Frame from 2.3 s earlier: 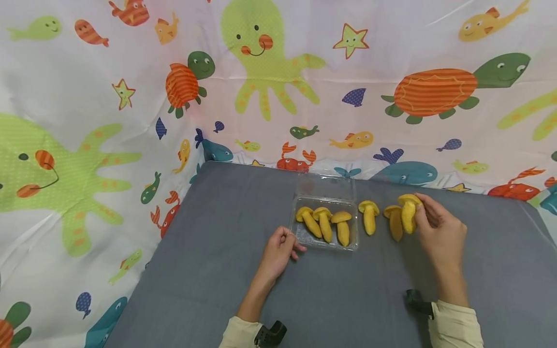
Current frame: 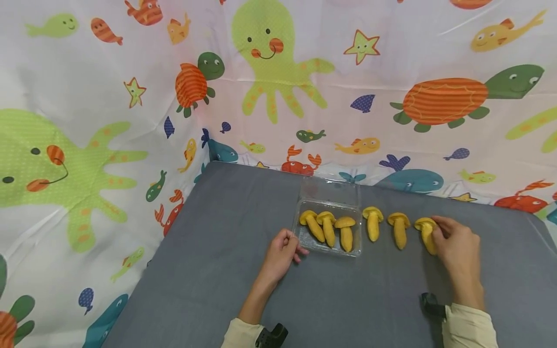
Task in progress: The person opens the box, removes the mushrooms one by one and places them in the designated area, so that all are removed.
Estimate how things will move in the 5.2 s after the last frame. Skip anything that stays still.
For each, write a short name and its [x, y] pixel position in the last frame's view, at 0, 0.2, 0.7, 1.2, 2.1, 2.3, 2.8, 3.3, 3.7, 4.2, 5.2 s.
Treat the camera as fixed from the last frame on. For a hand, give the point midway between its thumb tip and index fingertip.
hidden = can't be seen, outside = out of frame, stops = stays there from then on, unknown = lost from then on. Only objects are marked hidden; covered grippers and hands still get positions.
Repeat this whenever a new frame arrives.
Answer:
right hand: [434, 222] [435, 221] [432, 212] [403, 197] [340, 207] [327, 209] [307, 213] [304, 215] [302, 216] [302, 218] [314, 206]

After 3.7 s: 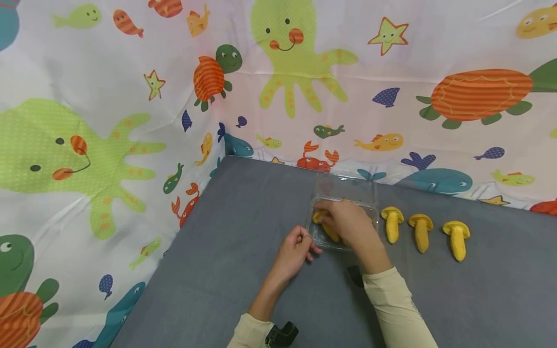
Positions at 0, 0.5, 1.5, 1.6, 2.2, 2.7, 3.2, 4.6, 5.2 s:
yellow toy mushroom: [327, 225] [327, 226] [327, 220] [328, 219] [344, 216] [366, 213] [385, 218] [401, 248] [398, 254]
right hand: [318, 215] [317, 216] [330, 204] [333, 204] [352, 202] [375, 199] [396, 203] [408, 231] [405, 238]

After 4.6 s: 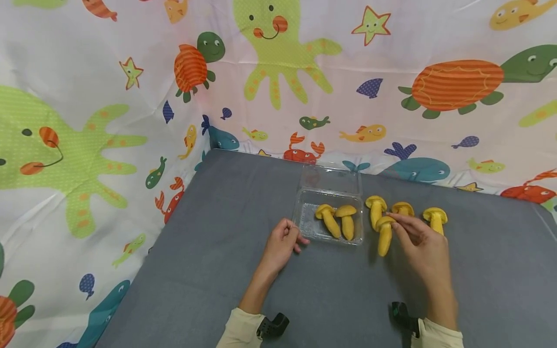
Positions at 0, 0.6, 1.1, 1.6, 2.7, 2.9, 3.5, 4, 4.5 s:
yellow toy mushroom: [385, 235] [381, 241] [377, 244] [377, 248] [367, 249] stops
right hand: [391, 219] [389, 226] [386, 230] [390, 233] [384, 235] [385, 235] [389, 236] [388, 230] [378, 214]

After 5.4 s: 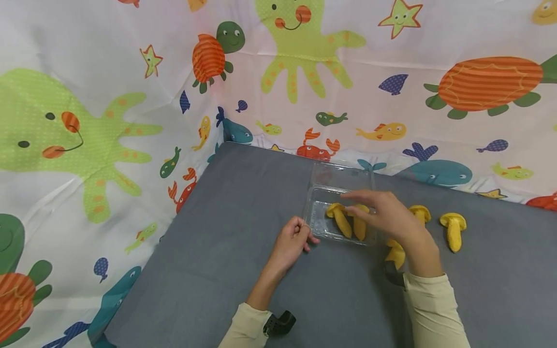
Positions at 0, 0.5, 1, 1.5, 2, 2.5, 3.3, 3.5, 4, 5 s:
yellow toy mushroom: [340, 219] [340, 219] [340, 224] [341, 221] [340, 219] [343, 218] [353, 219] [359, 218] [369, 218] [424, 234]
right hand: [347, 205] [325, 210] [326, 211] [334, 208] [341, 207] [350, 205] [361, 206] [366, 205] [381, 205] [436, 218]

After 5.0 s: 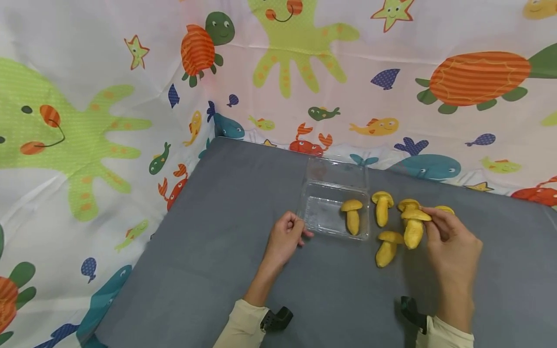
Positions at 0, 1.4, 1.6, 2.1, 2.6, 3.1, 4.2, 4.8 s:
yellow toy mushroom: [414, 228] [426, 255] [423, 256] [416, 256] [418, 255] [405, 255] stops
right hand: [426, 212] [429, 237] [428, 238] [428, 239] [431, 242] [441, 242] [394, 212] [364, 205]

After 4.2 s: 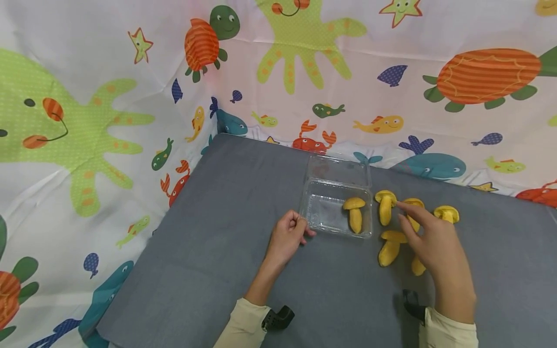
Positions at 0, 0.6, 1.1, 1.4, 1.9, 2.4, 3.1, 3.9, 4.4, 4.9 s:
yellow toy mushroom: [355, 214] [355, 214] [355, 214] [355, 214] [351, 220] [348, 217] [352, 208] [375, 208] [381, 215] [400, 215]
right hand: [398, 211] [368, 203] [348, 209] [344, 210] [343, 208] [343, 204] [355, 198] [379, 197] [386, 203] [408, 202]

